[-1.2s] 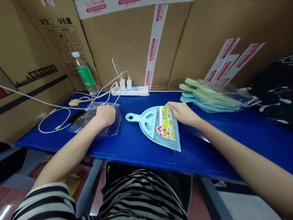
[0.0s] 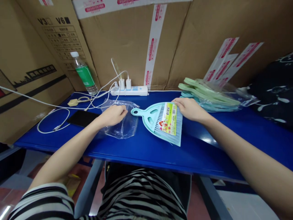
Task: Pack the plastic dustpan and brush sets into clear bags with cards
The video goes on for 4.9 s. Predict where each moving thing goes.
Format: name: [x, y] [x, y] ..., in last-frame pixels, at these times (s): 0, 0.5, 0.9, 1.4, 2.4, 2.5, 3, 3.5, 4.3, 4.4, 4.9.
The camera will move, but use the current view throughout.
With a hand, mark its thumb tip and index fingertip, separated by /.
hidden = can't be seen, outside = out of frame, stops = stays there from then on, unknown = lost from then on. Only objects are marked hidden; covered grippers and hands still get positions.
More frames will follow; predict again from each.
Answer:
light blue dustpan and brush set with label card: [163, 122] [158, 127] [157, 129] [156, 124] [157, 125] [158, 124] [159, 125] [161, 121] [154, 125] [153, 125] [149, 126]
clear plastic bag: [119, 120] [124, 122] [123, 120] [120, 121] [120, 121] [121, 121] [126, 121] [131, 121] [134, 123] [135, 123] [132, 123]
left hand: [125, 111]/[122, 117] [132, 112]/[129, 117] [131, 111]/[131, 114] [117, 105]/[116, 104] [109, 110]/[111, 106] [108, 108]/[109, 105] [116, 107]/[116, 102] [118, 109]/[119, 100] [123, 111]/[127, 100] [123, 112]/[128, 101] [118, 113]/[125, 103]
right hand: [172, 102]/[167, 108] [168, 106]/[163, 112] [167, 106]/[161, 113] [169, 105]/[162, 110] [169, 105]/[163, 111] [170, 104]/[165, 110] [169, 105]/[164, 112] [173, 102]/[168, 109] [166, 106]/[159, 111] [165, 106]/[159, 112] [160, 105]/[152, 110]

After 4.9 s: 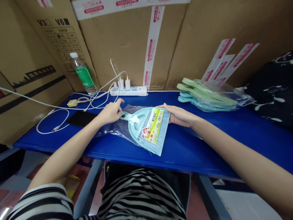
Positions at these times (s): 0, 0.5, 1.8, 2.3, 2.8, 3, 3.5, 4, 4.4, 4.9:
light blue dustpan and brush set with label card: [148, 126] [147, 125] [146, 127] [148, 125] [151, 124] [150, 124] [149, 124] [149, 123] [150, 123] [152, 121]
clear plastic bag: [130, 123] [131, 124] [133, 127] [135, 125] [139, 124] [139, 124] [139, 125] [139, 123] [140, 123] [142, 123]
left hand: [117, 113]/[124, 103] [116, 112]/[124, 105] [117, 113]/[124, 107] [118, 113]/[124, 107] [120, 114]/[127, 109] [119, 114]/[126, 108] [118, 114]/[125, 109] [118, 114]/[125, 109] [117, 114]/[125, 110] [122, 115]/[128, 112]
right hand: [158, 105]/[151, 110] [160, 98]/[157, 111] [155, 121]/[153, 117] [156, 120]/[153, 115] [156, 121]/[150, 110] [157, 121]/[151, 109] [156, 123]/[152, 117] [160, 120]/[154, 118] [160, 120]/[154, 116] [158, 113]/[155, 111]

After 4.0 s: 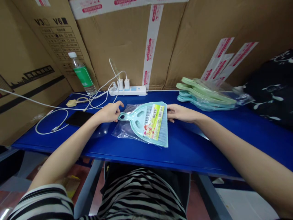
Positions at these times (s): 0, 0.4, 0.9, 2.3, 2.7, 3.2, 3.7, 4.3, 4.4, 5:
light blue dustpan and brush set with label card: [149, 122] [149, 122] [152, 121] [145, 116] [141, 116] [142, 119] [143, 118] [143, 118] [143, 118] [143, 120]
clear plastic bag: [139, 123] [139, 123] [142, 123] [145, 118] [147, 120] [146, 123] [146, 123] [146, 123] [146, 123] [146, 126]
left hand: [118, 114]/[125, 109] [117, 114]/[125, 109] [121, 115]/[127, 112] [115, 112]/[122, 109] [112, 110]/[119, 107] [115, 105]/[115, 105] [121, 108]/[121, 109] [123, 109]/[123, 109] [121, 107]/[124, 106] [122, 108]/[126, 107]
right hand: [159, 119]/[154, 118] [160, 120]/[153, 115] [157, 112]/[154, 111] [159, 114]/[157, 102] [161, 115]/[160, 99] [166, 125]/[162, 120] [162, 116]/[156, 116] [162, 116]/[159, 118] [163, 113]/[163, 115] [172, 121]/[167, 115]

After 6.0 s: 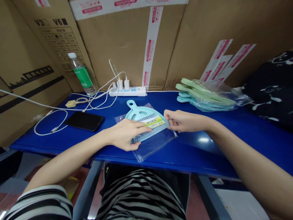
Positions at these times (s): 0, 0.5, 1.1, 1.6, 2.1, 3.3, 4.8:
clear plastic bag: [147, 132] [149, 126] [148, 126] [148, 126] [148, 126] [147, 125] [148, 121]
left hand: [138, 143]/[151, 131] [134, 131]/[141, 128] [140, 130]/[142, 129] [133, 132]/[137, 135] [127, 134]/[131, 138] [130, 138]/[132, 141] [134, 124]/[130, 129]
right hand: [168, 129]/[168, 122] [172, 135]/[173, 131] [162, 130]/[165, 133] [165, 132]/[162, 135] [163, 132]/[164, 134] [153, 129]/[155, 133] [162, 126]/[162, 131]

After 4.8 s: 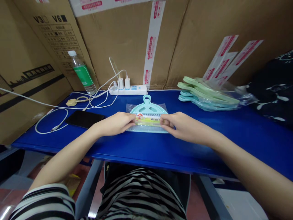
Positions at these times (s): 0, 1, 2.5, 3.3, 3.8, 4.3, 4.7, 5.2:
left hand: [135, 123]/[131, 128] [127, 119]/[134, 117] [120, 117]/[128, 122] [129, 121]/[129, 120] [126, 121]/[130, 118] [139, 119]/[137, 120] [139, 128]/[145, 126] [138, 128]/[145, 124]
right hand: [163, 125]/[163, 130] [166, 121]/[161, 123] [176, 122]/[167, 130] [168, 123]/[170, 123] [169, 124]/[169, 122] [156, 121]/[155, 122] [152, 127]/[148, 127] [152, 126]/[150, 126]

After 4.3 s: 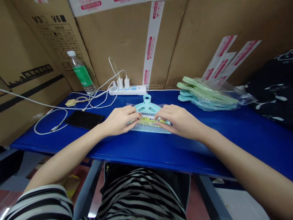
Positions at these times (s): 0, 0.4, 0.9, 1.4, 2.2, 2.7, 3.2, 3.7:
left hand: [138, 119]/[137, 121] [139, 128]/[144, 126] [138, 128]/[145, 125] [133, 121]/[130, 123] [130, 120]/[127, 123] [126, 123]/[128, 122] [126, 122]/[127, 124] [129, 117]/[127, 122]
right hand: [156, 121]/[155, 122] [151, 128]/[147, 128] [151, 126]/[149, 126] [159, 128]/[157, 130] [166, 121]/[167, 124] [168, 125]/[166, 122] [168, 124]/[168, 122] [166, 120]/[170, 121]

